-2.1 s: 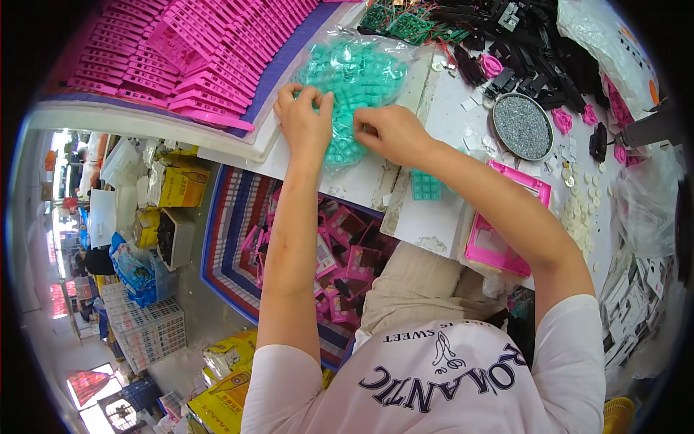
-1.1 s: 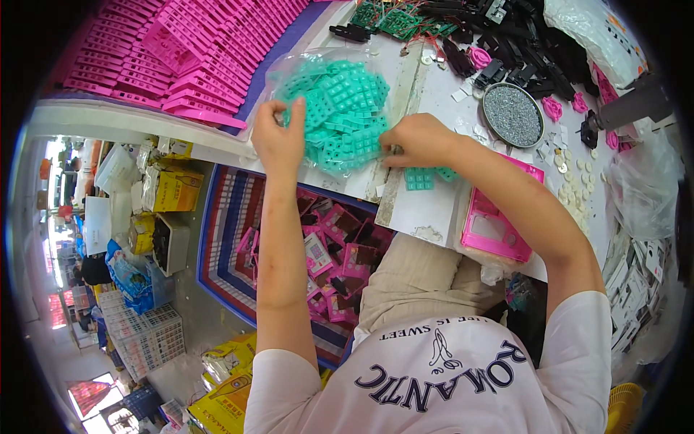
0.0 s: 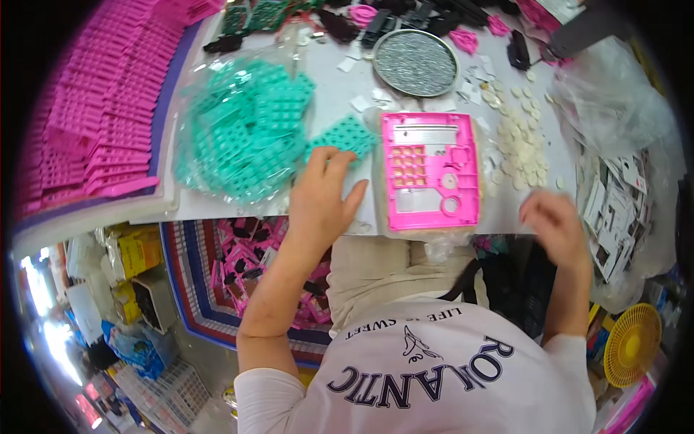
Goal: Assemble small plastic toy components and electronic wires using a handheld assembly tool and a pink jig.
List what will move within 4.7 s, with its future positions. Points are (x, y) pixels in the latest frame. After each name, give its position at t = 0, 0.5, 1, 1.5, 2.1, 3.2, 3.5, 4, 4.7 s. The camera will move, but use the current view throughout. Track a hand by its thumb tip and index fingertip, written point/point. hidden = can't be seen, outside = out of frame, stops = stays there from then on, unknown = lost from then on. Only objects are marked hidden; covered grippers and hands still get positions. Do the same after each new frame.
teal rubber keypad: (318, 152) (384, 171) (428, 218) (419, 235) (408, 167) (395, 162) (403, 177) (408, 166) (408, 166)
brown and green circuit board with wires: hidden hidden hidden hidden hidden hidden hidden (260, 12) outside
left hand: (357, 181)/(351, 160) (373, 191)/(365, 170) (413, 245)/(393, 191) (403, 229)/(407, 216) (347, 225)/(338, 187) (345, 199)/(343, 179) (290, 58)/(289, 44) (276, 20)/(260, 30) outside
right hand: (526, 216)/(524, 220) (492, 240)/(485, 217) (452, 230)/(443, 199) (437, 246)/(432, 222) (410, 164)/(407, 143) (409, 243)/(400, 172) (407, 246)/(399, 171) (429, 229)/(424, 174) (440, 205)/(437, 177)

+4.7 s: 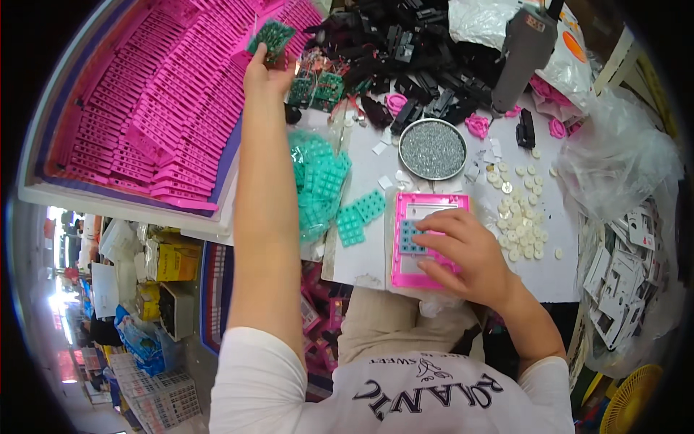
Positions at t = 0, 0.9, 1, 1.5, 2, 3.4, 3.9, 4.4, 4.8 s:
brown and green circuit board with wires: (271, 39) (351, 242) (341, 240) (340, 246) (355, 259) (419, 263) (418, 236) (414, 234) (414, 228)
left hand: (274, 45)/(277, 48) (362, 256)/(370, 239) (354, 251)/(363, 237) (351, 255)/(360, 242) (359, 265)/(358, 234) (407, 319)/(423, 302) (403, 312)/(421, 292) (411, 295)/(410, 254) (408, 286)/(411, 255)
right hand: (426, 266)/(422, 244) (403, 239)/(397, 241) (411, 230)/(405, 236) (406, 224)/(397, 223) (391, 243)/(372, 241) (435, 258)/(425, 245) (425, 224)/(421, 215) (425, 215)/(417, 183) (427, 275)/(424, 241)

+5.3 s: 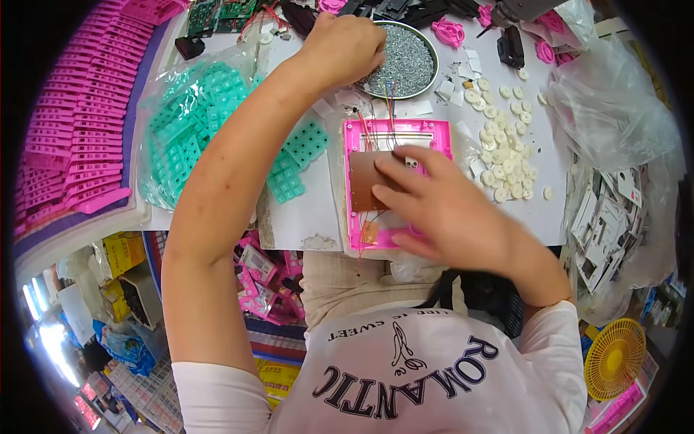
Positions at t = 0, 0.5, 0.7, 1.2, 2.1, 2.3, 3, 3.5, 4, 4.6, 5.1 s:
gray electric screwdriver: (526, 9) (574, 47) (602, 184) (611, 195) (555, 127) (553, 133) (585, 188) (542, 117) (500, 115) (553, 190) (523, 195)
left hand: (377, 53)/(370, 50) (397, 160)/(402, 155) (401, 197)/(403, 194) (414, 185)/(409, 177) (369, 48)/(365, 51) (375, 158)/(369, 155) (395, 214)/(380, 212) (332, 186)/(320, 202) (345, 193)/(340, 193) (373, 215)/(365, 209) (363, 261)/(355, 255)
right hand: (407, 223)/(394, 185) (555, 43)/outside (563, 189)/(516, 64) (534, 194)/(514, 107) (420, 149)/(416, 110) (413, 151)/(416, 119) (489, 238)/(450, 146) (373, 154)/(366, 114) (326, 164)/(337, 146) (398, 238)/(385, 174) (357, 228)/(377, 196)

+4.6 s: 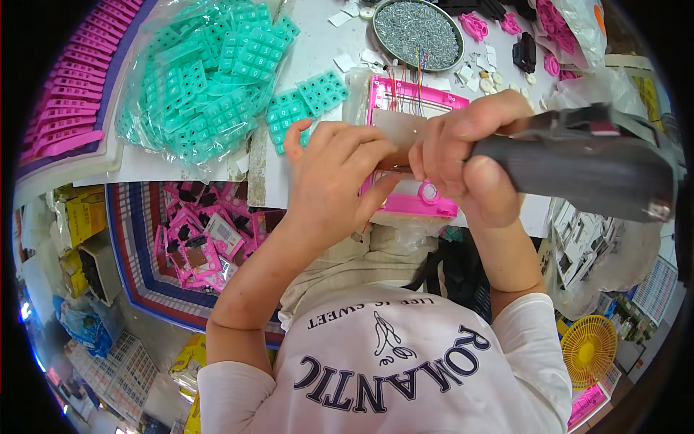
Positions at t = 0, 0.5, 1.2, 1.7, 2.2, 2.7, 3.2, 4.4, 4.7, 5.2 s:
gray electric screwdriver: (575, 168) (543, 172) (550, 33) stops
left hand: (386, 177)/(383, 167) (364, 228)/(358, 219) (351, 204)/(361, 189) (362, 204)/(368, 185) (353, 205)/(356, 195) (378, 193)/(379, 191) (388, 189)/(392, 185) (384, 187)/(379, 179) (387, 186)/(387, 184) (395, 187)/(396, 183)
right hand: (481, 173)/(462, 113) (398, 174)/(419, 145) (399, 189)/(388, 179) (390, 194)/(383, 183) (395, 200)/(389, 189) (407, 195)/(402, 179) (414, 185)/(409, 179) (408, 183)/(412, 178) (410, 181)/(410, 165) (415, 188)/(413, 175)

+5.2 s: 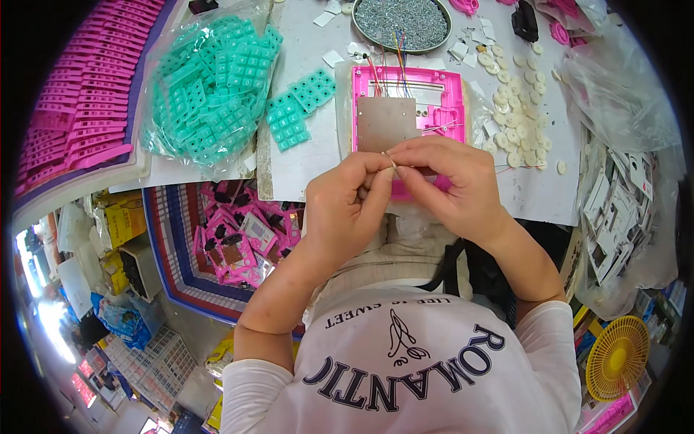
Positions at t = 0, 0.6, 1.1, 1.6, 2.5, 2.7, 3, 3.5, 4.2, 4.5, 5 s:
left hand: (386, 172)/(387, 168) (381, 156)/(386, 152) (371, 161)/(377, 153) (372, 156)/(381, 146) (341, 156)/(349, 141) (379, 160)/(386, 151) (399, 174)/(405, 163) (366, 197)/(376, 175) (420, 236)/(439, 197) (417, 234)/(439, 199) (384, 60)/(376, 49)
right hand: (405, 171)/(401, 158) (401, 183)/(394, 171) (399, 184)/(390, 171) (399, 187)/(389, 174) (406, 222)/(390, 174) (415, 209)/(405, 167) (429, 175)/(431, 152) (449, 205)/(455, 199) (452, 215)/(447, 185) (435, 110)/(437, 104) (405, 108)/(394, 101)

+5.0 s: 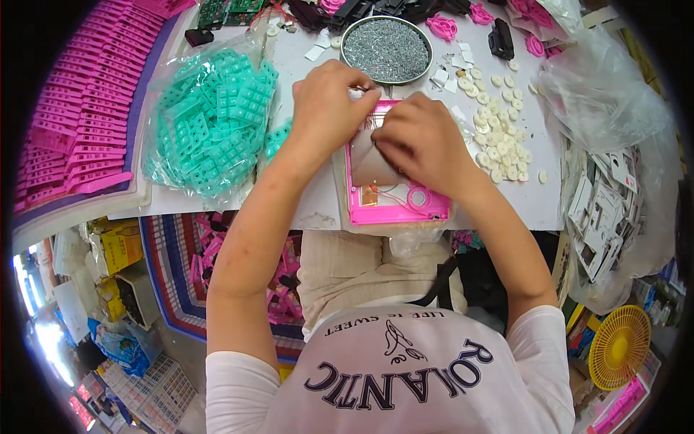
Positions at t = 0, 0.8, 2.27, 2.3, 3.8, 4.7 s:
left hand: (372, 93)/(363, 81) (379, 114)/(389, 98) (401, 138)/(402, 134) (401, 138)/(402, 134) (404, 128)/(401, 121) (364, 73)/(357, 73)
right hand: (393, 138)/(383, 131) (421, 112)/(416, 100) (419, 166)/(422, 161) (419, 164)/(423, 160) (425, 160)/(419, 147) (422, 178)/(411, 140)

